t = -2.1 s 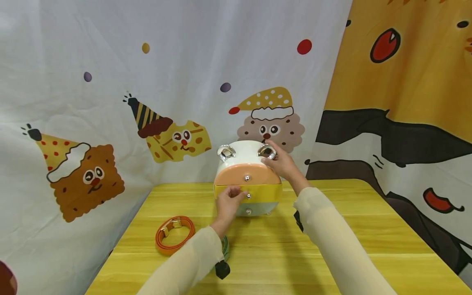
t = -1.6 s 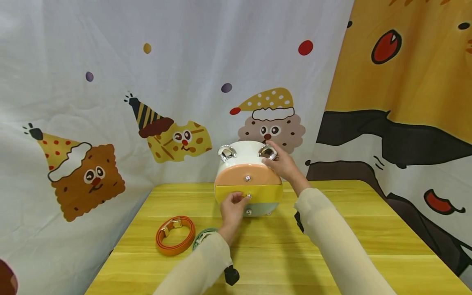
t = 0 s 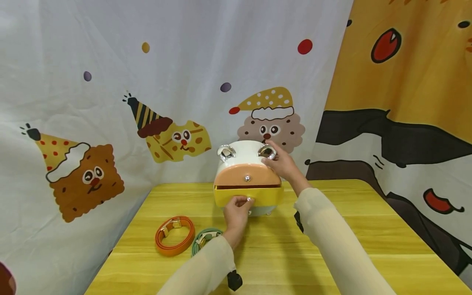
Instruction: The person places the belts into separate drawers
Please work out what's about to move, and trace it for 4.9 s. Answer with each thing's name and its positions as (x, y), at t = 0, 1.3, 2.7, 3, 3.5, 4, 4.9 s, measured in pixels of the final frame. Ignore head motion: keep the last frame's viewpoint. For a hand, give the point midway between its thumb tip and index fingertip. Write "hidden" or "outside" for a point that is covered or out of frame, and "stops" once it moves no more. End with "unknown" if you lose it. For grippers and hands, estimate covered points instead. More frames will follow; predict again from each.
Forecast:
yellow drawer: (249, 197) (250, 204) (251, 210) stops
left hand: (252, 200) (254, 213) (254, 222) (254, 223) (253, 223) (241, 223) (192, 214)

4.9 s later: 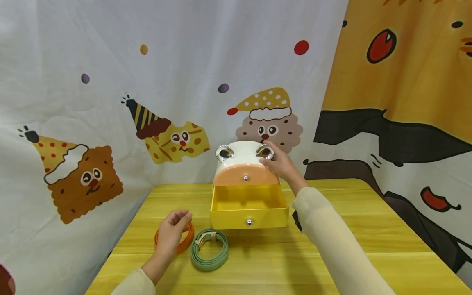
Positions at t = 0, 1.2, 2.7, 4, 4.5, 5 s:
coiled orange belt: (176, 236) (176, 236) (175, 236) (172, 224) (178, 215) (180, 205)
left hand: (191, 214) (156, 237) (164, 248) (163, 238) (168, 229) (167, 220)

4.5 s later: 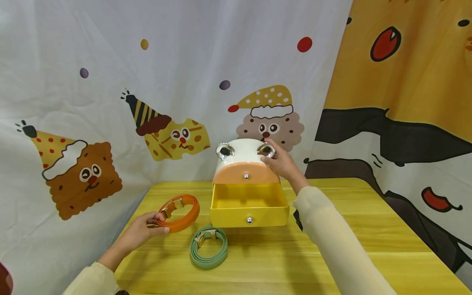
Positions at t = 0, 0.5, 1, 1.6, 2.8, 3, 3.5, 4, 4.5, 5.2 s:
coiled orange belt: (178, 213) (180, 203) (187, 197) (211, 194) (240, 198) (241, 199) (244, 198) stops
left hand: (168, 227) (167, 218) (173, 210) (196, 205) (225, 205) (227, 205) (232, 204) (236, 201) (238, 200) (237, 193)

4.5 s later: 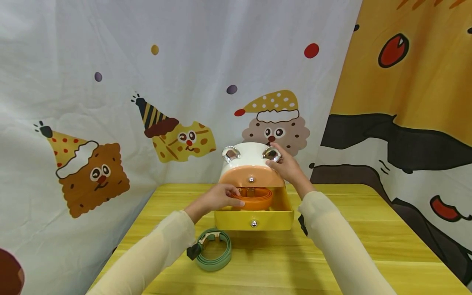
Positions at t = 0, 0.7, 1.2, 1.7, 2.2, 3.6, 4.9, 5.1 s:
left hand: (242, 203) (242, 196) (243, 193) (244, 197) (245, 203) (251, 224) (256, 226) (257, 226)

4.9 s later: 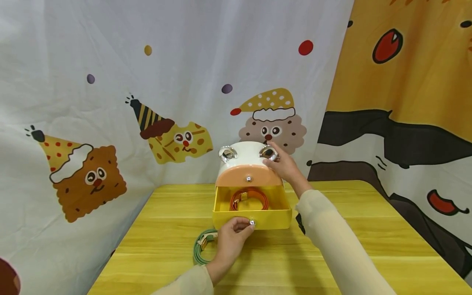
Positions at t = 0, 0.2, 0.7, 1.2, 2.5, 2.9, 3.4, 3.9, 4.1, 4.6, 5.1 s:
yellow drawer: (252, 213) (252, 213) (251, 211) (252, 209) (250, 201) (250, 198) (249, 197) stops
left hand: (254, 226) (254, 225) (254, 223) (254, 218) (253, 206) (252, 204) (252, 201) (251, 198) (251, 197) (251, 199) (250, 205)

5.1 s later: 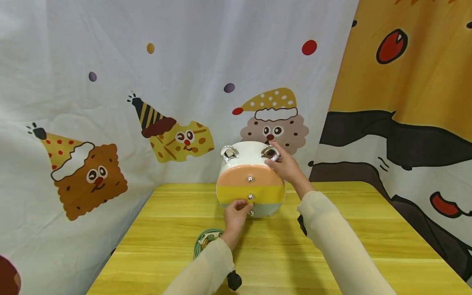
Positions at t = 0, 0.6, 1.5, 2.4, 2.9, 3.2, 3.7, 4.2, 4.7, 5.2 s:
left hand: (252, 205) (252, 210) (254, 212) (253, 212) (253, 212) (253, 212) (254, 212) (253, 213) stops

